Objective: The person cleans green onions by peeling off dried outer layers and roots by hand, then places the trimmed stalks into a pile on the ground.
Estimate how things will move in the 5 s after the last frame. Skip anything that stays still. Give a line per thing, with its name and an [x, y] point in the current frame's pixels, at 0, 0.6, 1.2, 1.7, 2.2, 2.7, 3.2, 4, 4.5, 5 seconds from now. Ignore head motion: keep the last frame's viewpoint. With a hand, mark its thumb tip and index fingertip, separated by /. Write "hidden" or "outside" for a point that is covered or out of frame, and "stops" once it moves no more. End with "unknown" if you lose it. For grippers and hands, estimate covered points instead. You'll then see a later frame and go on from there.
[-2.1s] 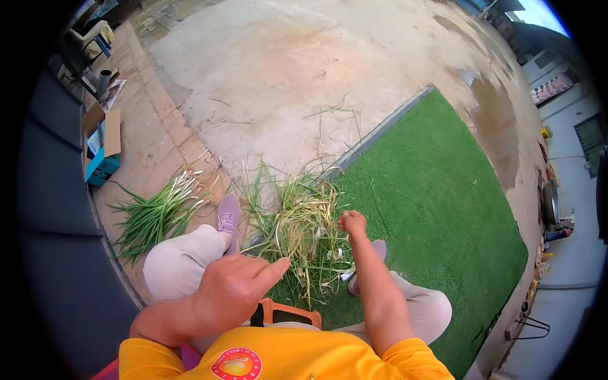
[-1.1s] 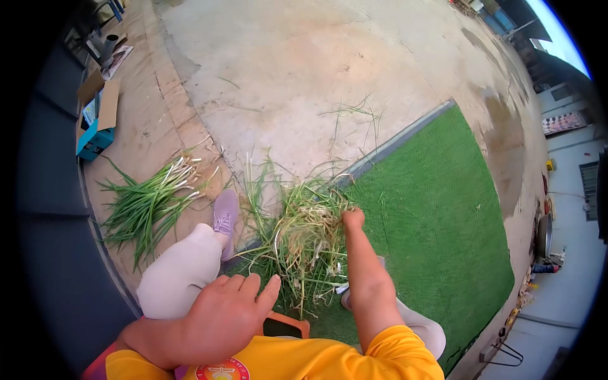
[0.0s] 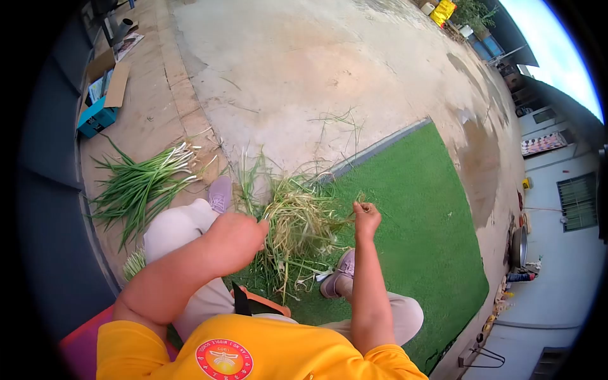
green onion with a thin brownish stem: [340, 220] [398, 252] [375, 216] [353, 215] [334, 217] [301, 198] [322, 204] [359, 215] [365, 217] [360, 230]
green onion with a rooted white stem: [350, 219] [415, 271] [380, 245] [367, 224] [362, 222] [323, 214] [341, 211] [383, 229] [389, 233] [381, 235]
left hand: [259, 251]/[256, 234] [375, 228]/[382, 207] [378, 227]/[375, 226] [369, 223]/[366, 217] [352, 230]/[347, 224] [315, 218]/[314, 210] [343, 215]/[339, 211] [372, 199]/[370, 198] [374, 174]/[377, 174] [365, 186]/[359, 197]
right hand: [358, 204]/[359, 207] [483, 232]/[472, 228] [426, 211]/[411, 205] [370, 235]/[360, 219] [439, 213]/[432, 219] [459, 221]/[453, 224] [374, 230]/[366, 214] [362, 222]/[370, 211] [372, 223]/[368, 216] [363, 222]/[361, 218]

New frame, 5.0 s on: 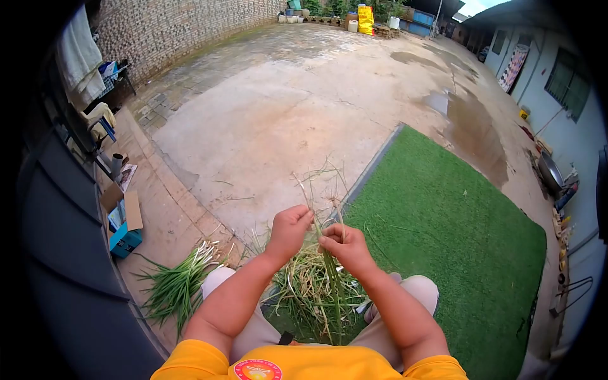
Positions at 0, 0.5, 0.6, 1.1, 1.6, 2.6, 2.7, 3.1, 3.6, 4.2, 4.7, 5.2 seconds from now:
green onion with a thin brownish stem: [324, 245] [330, 249] [332, 248] [325, 239] [328, 245] [335, 249] [336, 249] [331, 258] [331, 261] [341, 260] [318, 251] [314, 248]
green onion with a rooted white stem: [344, 242] [348, 247] [350, 245] [348, 241] [345, 241] [357, 249] [357, 248] [348, 249] [350, 253] [348, 265] [340, 252] [339, 253]
left hand: [310, 213]/[311, 222] [300, 209]/[301, 216] [306, 213]/[308, 219] [319, 233]/[320, 233] [311, 230]/[310, 230] [230, 185]/[231, 185] [233, 189]/[232, 186] [306, 241]/[315, 229] [305, 249]/[306, 246] [304, 249]/[302, 250] [270, 197]/[267, 196] [239, 179]/[242, 181]
right hand: [321, 238]/[321, 236] [329, 237]/[325, 242] [332, 234]/[328, 239] [329, 236]/[326, 241] [327, 239]/[325, 246] [338, 250]/[335, 258] [338, 248]/[336, 257] [330, 251]/[328, 260] [331, 257]/[333, 267] [329, 262]/[332, 265] [324, 256]/[324, 262] [323, 258]/[323, 264]

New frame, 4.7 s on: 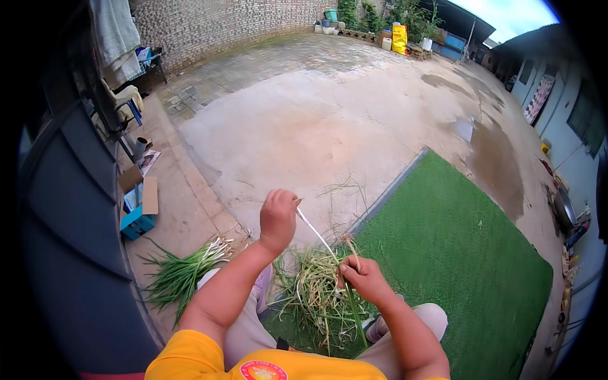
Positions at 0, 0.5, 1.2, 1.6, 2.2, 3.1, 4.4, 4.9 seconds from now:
green onion with a thin brownish stem: [337, 262] [333, 259] [356, 265] [367, 269] [342, 273] [327, 267] hidden hidden
green onion with a rooted white stem: [358, 266] [357, 266] [379, 269] [387, 273] [362, 275] [337, 266] hidden hidden
left hand: [298, 204]/[295, 203] [267, 182]/[270, 184] [295, 236]/[297, 236] [271, 221]/[275, 216] [328, 256]/[329, 257] [318, 224]/[324, 232] [234, 215]/[231, 204] [282, 272]/[268, 272]
right hand: [342, 268]/[340, 274] [340, 270]/[339, 276] [364, 270]/[364, 277] [372, 275]/[372, 281] [348, 279]/[348, 285] [332, 282]/[332, 286] [343, 321]/[340, 325] [341, 333]/[332, 340]

